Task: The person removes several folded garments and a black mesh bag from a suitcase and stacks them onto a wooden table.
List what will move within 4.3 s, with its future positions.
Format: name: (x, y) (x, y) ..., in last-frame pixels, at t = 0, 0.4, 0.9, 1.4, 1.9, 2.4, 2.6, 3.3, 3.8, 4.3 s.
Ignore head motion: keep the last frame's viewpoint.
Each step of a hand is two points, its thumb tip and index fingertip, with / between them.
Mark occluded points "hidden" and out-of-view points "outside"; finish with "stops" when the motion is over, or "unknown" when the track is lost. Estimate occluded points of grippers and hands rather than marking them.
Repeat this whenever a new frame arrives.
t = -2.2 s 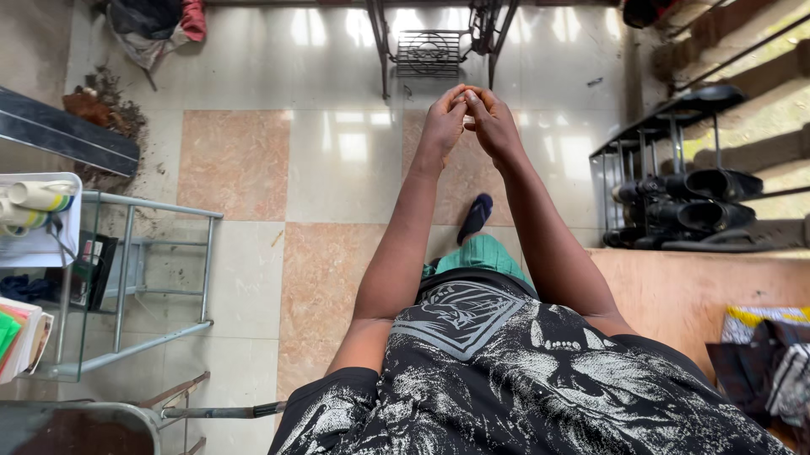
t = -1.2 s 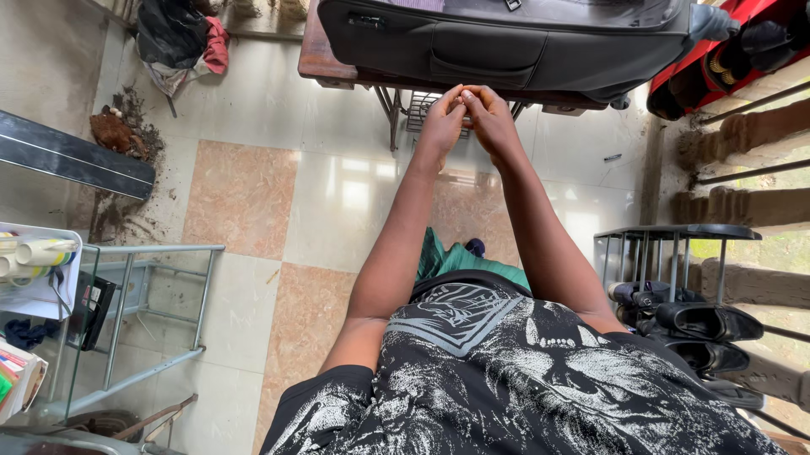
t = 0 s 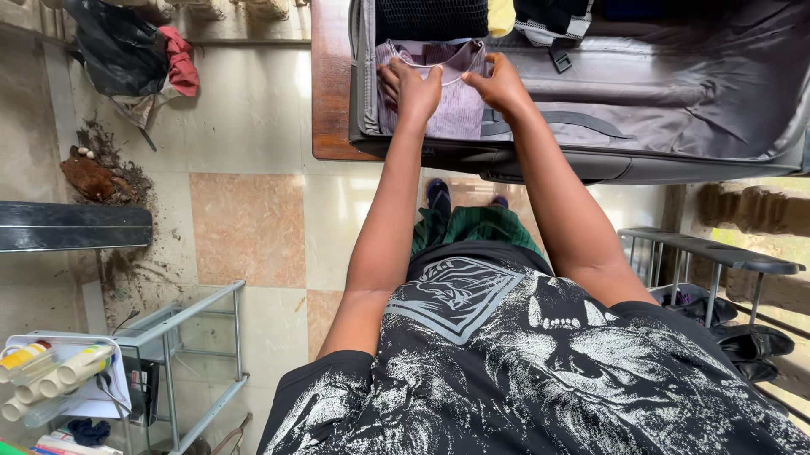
folded lilac ribbed top bundle: (440, 94) (440, 98) (443, 106) (436, 106) (448, 102) (507, 53) (540, 50) (662, 163) (684, 367) outside
left hand: (439, 67)/(387, 57) (436, 73)/(366, 51) (433, 99)/(410, 73) (419, 79)/(375, 61) (440, 88)/(423, 66) outside outside (690, 127)/(688, 117) (744, 384)/(728, 361) outside
right hand: (464, 78)/(485, 59) (461, 95)/(467, 77) (477, 105)/(475, 86) (461, 115)/(465, 84) (481, 102)/(477, 83) (590, 31)/(569, 22) (626, 43)/(598, 42) (756, 230)/(734, 199) outside/(730, 452) outside

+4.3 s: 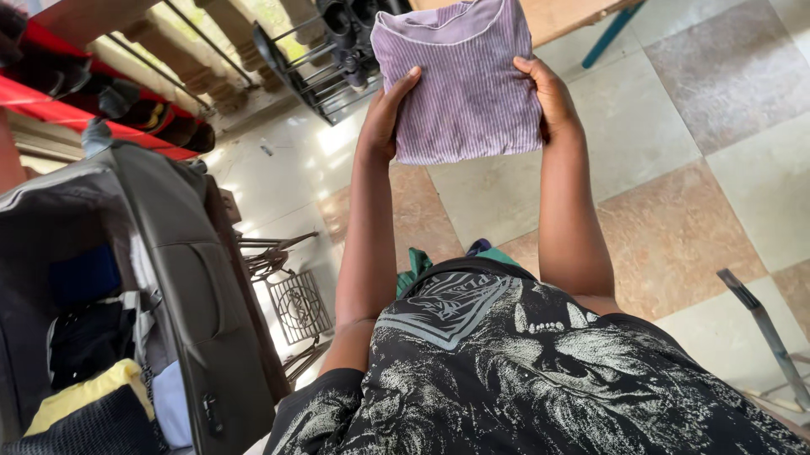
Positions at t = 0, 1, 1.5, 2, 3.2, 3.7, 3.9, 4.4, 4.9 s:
folded lilac ribbed top bundle: (458, 83) outside outside outside outside outside outside outside outside
left hand: (414, 74)/(420, 70) outside outside outside outside outside outside outside outside
right hand: (518, 58)/(502, 60) outside outside outside outside unknown

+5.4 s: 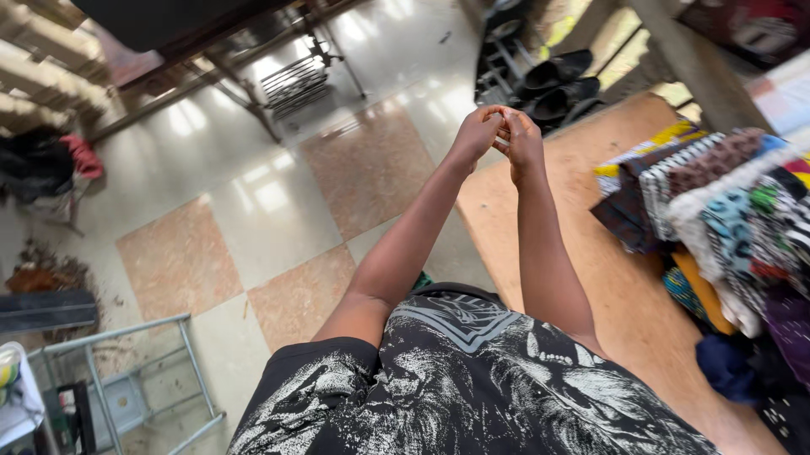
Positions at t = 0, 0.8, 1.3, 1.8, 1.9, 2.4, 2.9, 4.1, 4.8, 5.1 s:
left hand: (501, 119)/(510, 113) (254, 40)/(265, 35) (184, 18)/(193, 14) outside outside outside outside outside outside outside
right hand: (510, 111)/(498, 110) (259, 32)/(258, 36) (191, 9)/(194, 16) outside outside outside outside outside outside outside

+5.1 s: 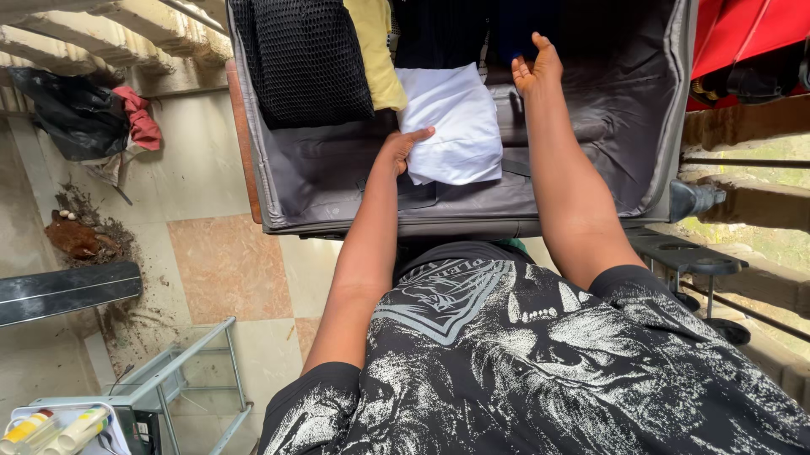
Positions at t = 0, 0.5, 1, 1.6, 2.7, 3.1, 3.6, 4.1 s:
folded white garment: (451, 125) (451, 124) (445, 167) (471, 159) (521, 274) (507, 378) outside outside
folded blue knit garment: (519, 28) (528, 24) (446, 107) (473, 70) (573, 152) (586, 295) outside outside
left hand: (433, 132)/(425, 137) (427, 118)/(414, 132) (415, 101)/(424, 112) (447, 103)/(449, 85) (534, 204)/(554, 162) (554, 335)/(577, 303) outside outside
right hand: (536, 26)/(537, 32) (533, 5)/(534, 13) (455, 138)/(458, 130) (542, 70)/(497, 88) (600, 244)/(614, 201) (584, 390)/(602, 353) outside outside

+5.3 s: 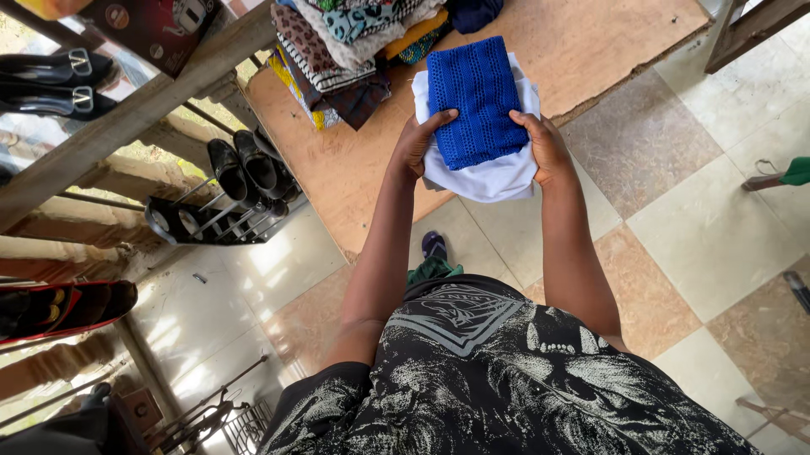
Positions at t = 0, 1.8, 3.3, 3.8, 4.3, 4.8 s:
folded white garment: (487, 174) outside hidden hidden hidden hidden
folded blue knit garment: (477, 102) outside hidden hidden hidden hidden
left hand: (453, 114)/(453, 102) outside (360, 202)/(341, 206) (341, 352)/(322, 352) outside outside
right hand: (516, 115)/(504, 102) outside (360, 199)/(347, 205) (339, 358)/(330, 358) outside outside

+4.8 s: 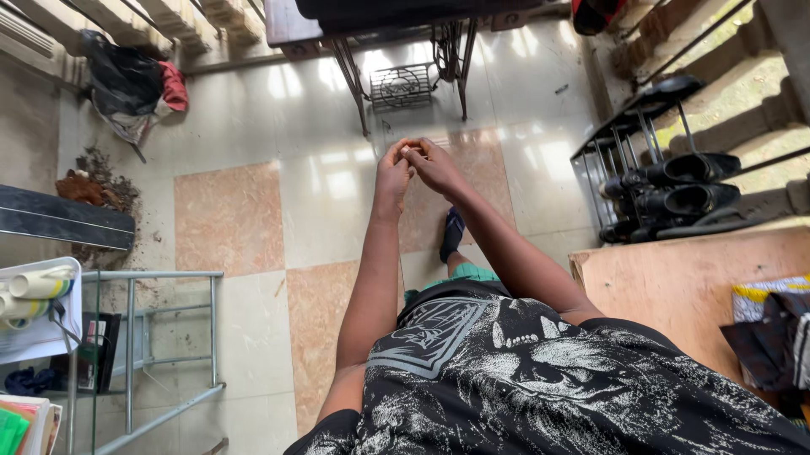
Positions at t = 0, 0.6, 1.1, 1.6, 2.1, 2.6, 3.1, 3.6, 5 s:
left hand: (407, 151)/(407, 138) (421, 35)/(419, 26) outside outside outside outside outside outside outside
right hand: (406, 150)/(406, 144) (420, 24)/(418, 28) outside outside outside outside outside outside outside

